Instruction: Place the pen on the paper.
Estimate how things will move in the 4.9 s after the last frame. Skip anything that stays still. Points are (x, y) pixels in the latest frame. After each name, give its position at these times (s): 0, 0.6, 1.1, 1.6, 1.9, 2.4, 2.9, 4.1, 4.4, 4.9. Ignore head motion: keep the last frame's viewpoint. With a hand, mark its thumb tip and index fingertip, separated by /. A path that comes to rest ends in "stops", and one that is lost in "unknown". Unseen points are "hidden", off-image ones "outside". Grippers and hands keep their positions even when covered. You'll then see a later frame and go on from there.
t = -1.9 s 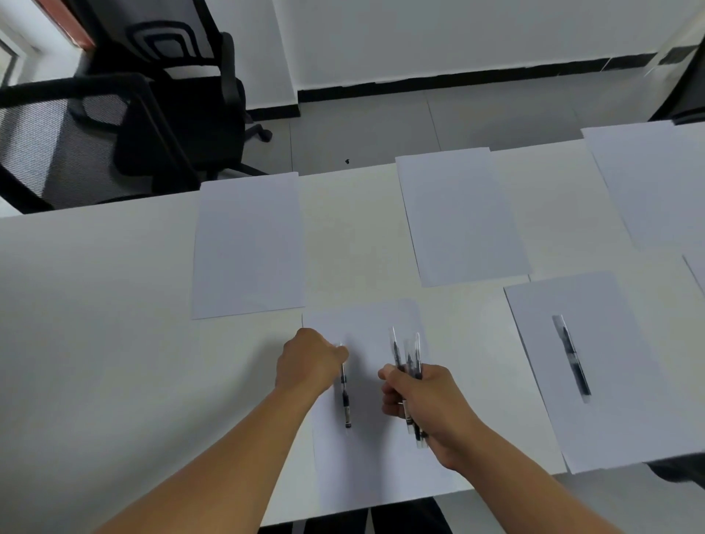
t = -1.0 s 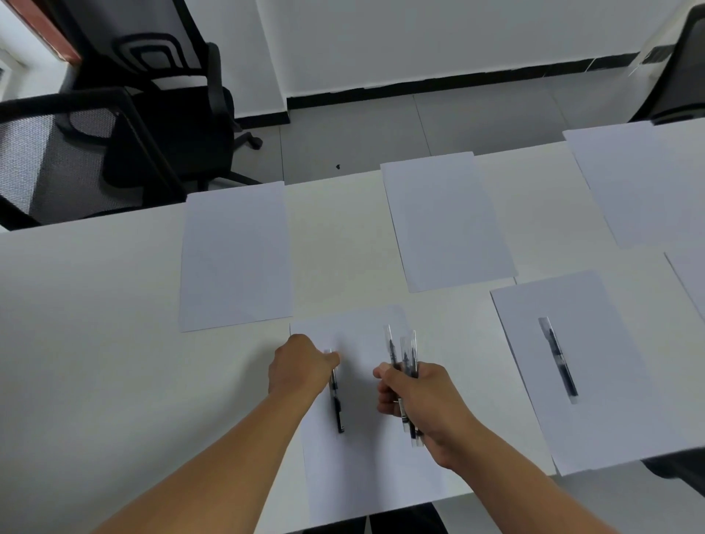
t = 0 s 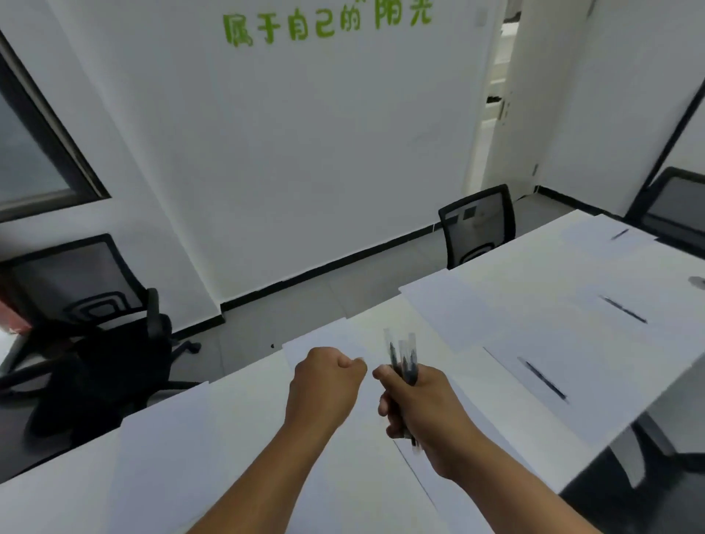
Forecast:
clear black gel pen: (405, 388) outside hidden hidden hidden hidden outside outside outside outside
left hand: (355, 356)/(343, 388) (649, 299)/(616, 336) unknown
right hand: (382, 370)/(377, 388) outside unknown

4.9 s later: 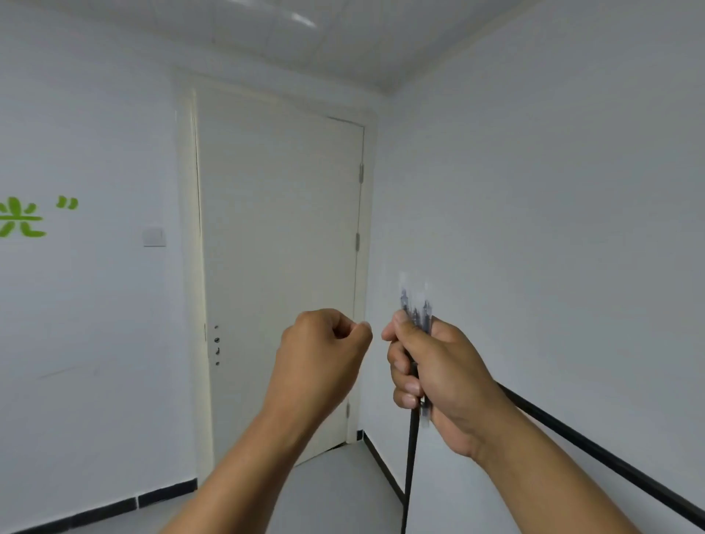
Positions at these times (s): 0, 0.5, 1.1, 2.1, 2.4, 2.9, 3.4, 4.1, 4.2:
clear black gel pen: (420, 347) (295, 306) (166, 302) outside outside outside outside hidden hidden
left hand: (360, 321)/(354, 349) (254, 300)/(245, 319) (114, 312)/(107, 331) outside outside outside outside unknown
right hand: (400, 315)/(387, 339) (282, 291)/(276, 306) (150, 290)/(148, 304) outside outside outside outside unknown

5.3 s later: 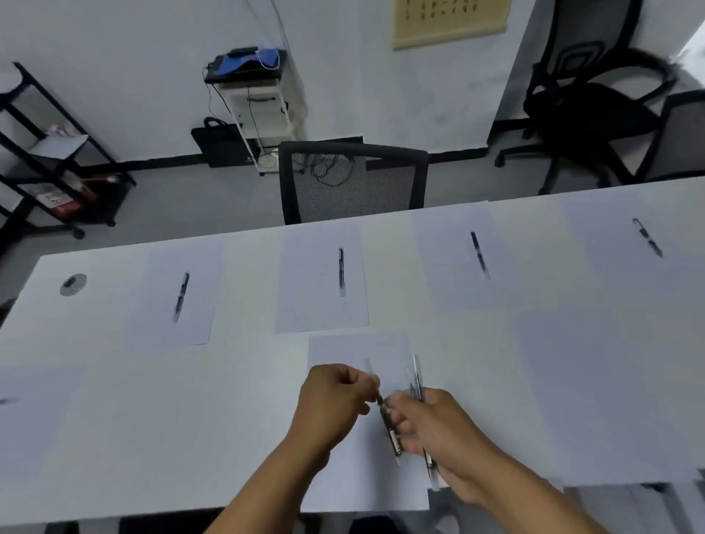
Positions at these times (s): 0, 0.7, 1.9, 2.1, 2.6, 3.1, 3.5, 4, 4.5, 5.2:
clear black gel pen: (386, 416) (359, 412) stops
clear black gel pen: hidden hidden hidden hidden hidden outside (693, 384) (648, 383) (610, 381) (596, 388)
clear black gel pen: (424, 418) (414, 416) (441, 383) (471, 386) (672, 424) outside outside (667, 386) (679, 390) (686, 393)
left hand: (371, 378)/(373, 395) (355, 393)/(352, 404) (386, 335)/(379, 345) (417, 327)/(405, 344) (585, 360)/(585, 376) (678, 374)/(667, 398) (663, 344)/(677, 370) (634, 348)/(634, 367) (589, 353)/(600, 367) (577, 359)/(576, 362)
right hand: (395, 401)/(388, 419) (396, 408)/(389, 418) (421, 367)/(417, 374) (448, 375)/(439, 380) (645, 392)/(617, 400) outside (679, 378)/(664, 390) (640, 374)/(628, 388) (656, 389)/(666, 394) (660, 390)/(661, 394)

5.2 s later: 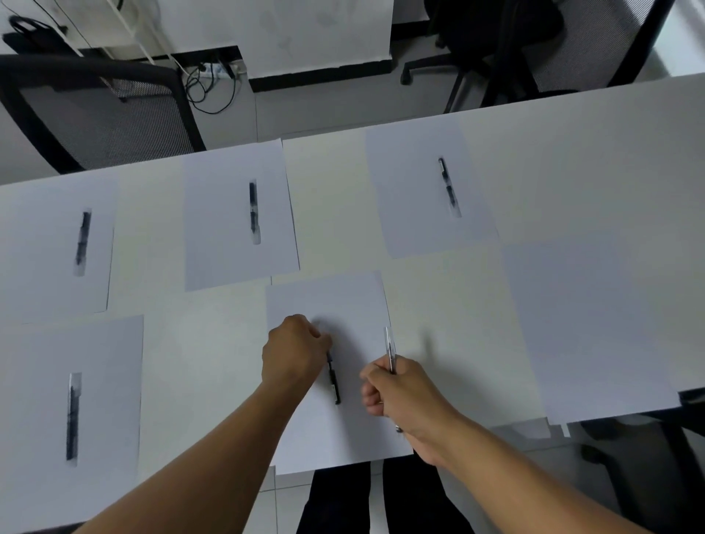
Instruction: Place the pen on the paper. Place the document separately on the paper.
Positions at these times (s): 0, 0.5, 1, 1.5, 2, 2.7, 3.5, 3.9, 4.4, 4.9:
clear black gel pen: (393, 377) (387, 344) (490, 320) (696, 310) (694, 303) (633, 319) (613, 309) (617, 309) (666, 325) hidden
left hand: (320, 338)/(316, 342) (325, 308)/(312, 327) (424, 285)/(418, 303) (558, 294)/(548, 316) (553, 304)/(553, 321) (558, 337)/(545, 276) (548, 341)/(537, 278) (551, 341)/(540, 277) (600, 280)/(567, 204) (659, 108)/outside
right hand: (371, 375)/(365, 381) (369, 341)/(362, 351) (457, 324)/(465, 326) (645, 321)/(650, 326) (660, 316)/(653, 322) (614, 317)/(630, 330) (595, 319)/(618, 317) (595, 321)/(627, 323) (662, 265)/(656, 246) outside

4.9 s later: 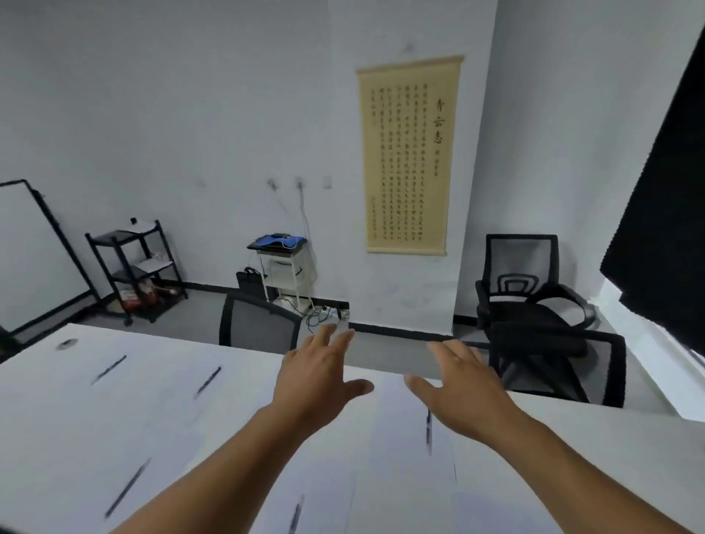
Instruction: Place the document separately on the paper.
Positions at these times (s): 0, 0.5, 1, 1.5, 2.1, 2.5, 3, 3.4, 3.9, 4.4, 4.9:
left hand: (373, 376)/(351, 320) (15, 361)/outside outside unknown
right hand: (409, 371)/(430, 349) (56, 349)/(129, 291) outside outside unknown

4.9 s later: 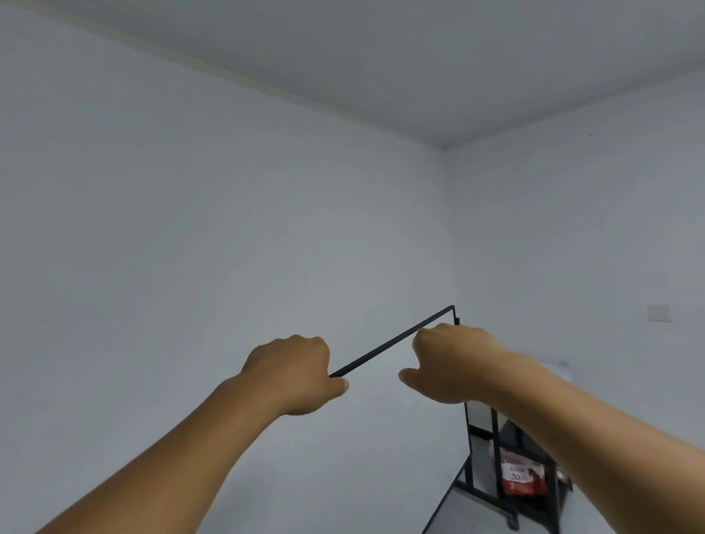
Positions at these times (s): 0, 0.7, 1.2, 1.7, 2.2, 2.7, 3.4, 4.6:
left hand: (345, 379)/(311, 383) (431, 312)/(414, 310) (500, 296)/(487, 292) (543, 295)/(530, 294) (571, 292)/(561, 290) (581, 303)/(575, 299) (553, 313)/(550, 313) (536, 359)/(537, 359)
right hand: (405, 368)/(436, 369) (476, 307)/(481, 307) (556, 294)/(559, 292) (582, 295)/(583, 293) (609, 285)/(612, 284) (620, 297)/(626, 294) (569, 305)/(574, 301) (540, 350)/(543, 345)

